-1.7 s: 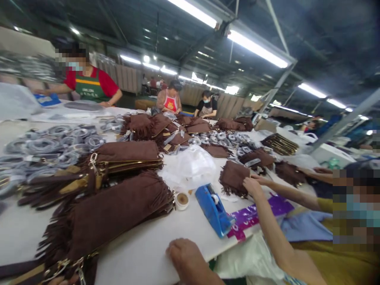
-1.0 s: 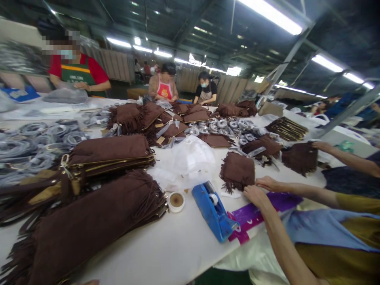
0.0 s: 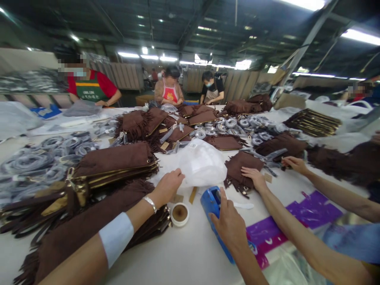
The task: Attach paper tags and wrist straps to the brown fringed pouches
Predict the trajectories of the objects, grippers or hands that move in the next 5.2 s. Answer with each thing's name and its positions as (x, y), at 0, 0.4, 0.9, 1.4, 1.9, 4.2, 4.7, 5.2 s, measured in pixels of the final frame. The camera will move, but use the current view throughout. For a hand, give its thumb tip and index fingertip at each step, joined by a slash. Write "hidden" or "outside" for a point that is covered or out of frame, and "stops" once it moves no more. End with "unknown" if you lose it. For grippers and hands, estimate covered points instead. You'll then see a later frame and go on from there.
blue tape dispenser: (216, 215) (225, 216) (225, 216) (225, 216) (225, 216) (247, 221) (235, 218) (223, 217)
white translucent plastic bag: (197, 164) (197, 167) (192, 172) (193, 170) (195, 167) (192, 169) stops
left hand: (176, 182)/(185, 180) (182, 187)/(190, 188) (182, 216)/(191, 216) (174, 202)/(179, 203) (181, 188)/(179, 188) unknown
right hand: (215, 212)/(222, 190) (196, 198)/(193, 194) (190, 196)/(187, 194) (190, 188)/(186, 187) (189, 198)/(186, 200) (245, 204)/(257, 204) (230, 201)/(244, 199) (217, 203)/(231, 195)

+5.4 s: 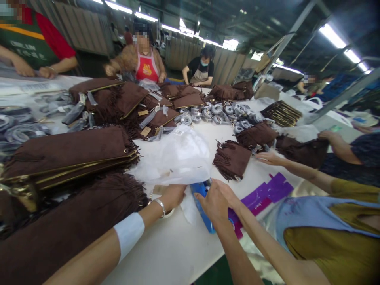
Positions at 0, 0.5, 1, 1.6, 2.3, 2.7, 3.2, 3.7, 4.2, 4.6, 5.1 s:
small clear plastic sleeve: hidden hidden hidden hidden hidden hidden (193, 233) (164, 278) outside outside hidden
left hand: (184, 195)/(188, 187) (180, 211)/(185, 203) (170, 239)/(176, 229) (159, 251)/(166, 237) (162, 250)/(168, 245) (170, 243)/(178, 231) (177, 244)/(191, 225) (157, 283)/outside outside unknown
right hand: (200, 192)/(212, 183) (196, 229)/(192, 216) (196, 227)/(191, 220) (213, 193)/(202, 185) (216, 199)/(207, 193) (213, 198)/(203, 197) (200, 240)/(198, 246) (166, 284)/(167, 268) outside outside outside

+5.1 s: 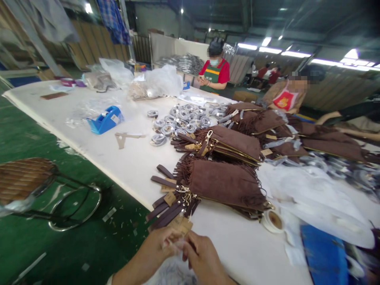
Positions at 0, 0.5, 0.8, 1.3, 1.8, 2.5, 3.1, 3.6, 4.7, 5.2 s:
small clear plastic sleeve: (178, 248) (179, 228) (180, 216) (181, 219) (179, 224) (181, 223) (184, 221) (185, 218) (191, 212) (191, 208)
brown wrist strap with paper tag: (185, 224) (187, 224) (186, 215) (187, 218) (187, 217) (188, 217) (188, 217) (190, 214) (193, 209) (193, 204)
left hand: (177, 247)/(178, 243) (179, 228)/(175, 238) (181, 215)/(179, 223) (183, 216)/(180, 224) (180, 221)/(176, 230) (184, 219)/(180, 228) (186, 216)/(185, 225) (188, 212)/(186, 221) (190, 206)/(192, 202) (192, 201)/(194, 199)
right hand: (184, 244)/(184, 255) (189, 202)/(190, 208) (190, 202)/(194, 213) (189, 209)/(193, 218) (190, 204)/(193, 216) (190, 205)/(193, 217) (190, 207)/(193, 218) (198, 203)/(198, 199) (201, 207)/(197, 199) (201, 205)/(197, 199)

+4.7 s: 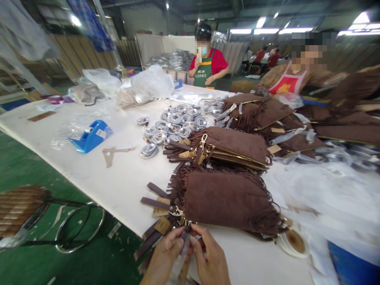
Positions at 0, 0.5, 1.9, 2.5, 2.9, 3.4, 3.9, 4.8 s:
left hand: (183, 239)/(188, 229) (185, 232)/(189, 225) (189, 224)/(190, 228) stops
right hand: (196, 240)/(192, 228) (196, 238)/(191, 229) (196, 231)/(193, 227) (196, 229)/(193, 232) (195, 232)/(190, 232) (195, 229)/(192, 233) (196, 230)/(192, 233) (193, 231)/(190, 234)

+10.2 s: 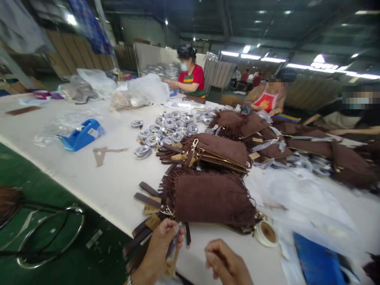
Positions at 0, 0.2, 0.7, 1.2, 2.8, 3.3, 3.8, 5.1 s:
small clear plastic sleeve: (173, 244) (174, 239) (175, 233) (176, 235) (180, 236) (177, 241) (174, 246) (174, 246)
brown wrist strap with paper tag: (173, 245) (173, 244) (173, 237) (175, 239) (179, 237) (177, 241) (174, 245) (173, 248)

